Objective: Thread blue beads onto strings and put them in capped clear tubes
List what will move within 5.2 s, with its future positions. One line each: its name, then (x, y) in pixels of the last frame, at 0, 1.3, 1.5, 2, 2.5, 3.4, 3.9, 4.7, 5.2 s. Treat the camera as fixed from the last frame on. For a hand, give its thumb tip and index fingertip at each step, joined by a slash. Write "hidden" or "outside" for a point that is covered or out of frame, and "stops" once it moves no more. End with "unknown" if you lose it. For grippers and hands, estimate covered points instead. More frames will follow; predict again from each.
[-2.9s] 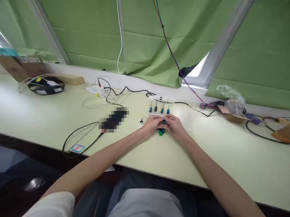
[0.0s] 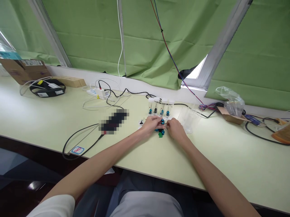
right hand: (168, 125)/(167, 128) (170, 125)/(168, 125) (171, 126)/(168, 124) (170, 125)/(167, 122) (170, 124)/(166, 119) (168, 115)/(167, 113) (170, 115)/(167, 119) (166, 116)/(165, 122) (166, 117)/(165, 123)

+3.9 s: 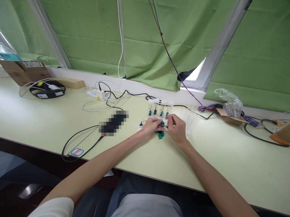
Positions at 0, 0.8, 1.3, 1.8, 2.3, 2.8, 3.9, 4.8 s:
right hand: (169, 116)/(166, 121) (166, 118)/(164, 124) (166, 118)/(165, 124) (165, 119)/(164, 124) (164, 119)/(164, 124) (163, 118)/(164, 123) (164, 117)/(164, 119) (166, 117)/(166, 123)

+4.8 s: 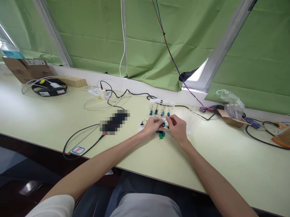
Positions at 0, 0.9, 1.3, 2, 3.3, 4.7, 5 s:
blue bead: (164, 124) (162, 122) (162, 122) hidden (163, 116) stops
left hand: (166, 120)/(164, 123) (164, 118)/(163, 122) (165, 118)/(164, 122) (167, 120)/(164, 121) (166, 118)/(166, 117) stops

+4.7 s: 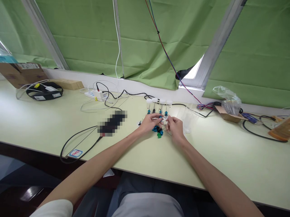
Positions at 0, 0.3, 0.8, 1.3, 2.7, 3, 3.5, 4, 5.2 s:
left hand: (164, 119)/(164, 117) (164, 118)/(164, 117) (163, 118)/(164, 117) (164, 118)/(163, 116) (164, 119)/(163, 116) (164, 118)/(163, 115) (165, 118)/(164, 116) (165, 118)/(163, 116) (163, 119)/(163, 111)
right hand: (167, 114)/(168, 121) (167, 114)/(167, 121) (167, 114)/(168, 118) (170, 111)/(169, 116) (172, 110)/(170, 117) (173, 109)/(170, 117) (173, 109)/(170, 117) (172, 111)/(171, 115) (172, 114)/(171, 117)

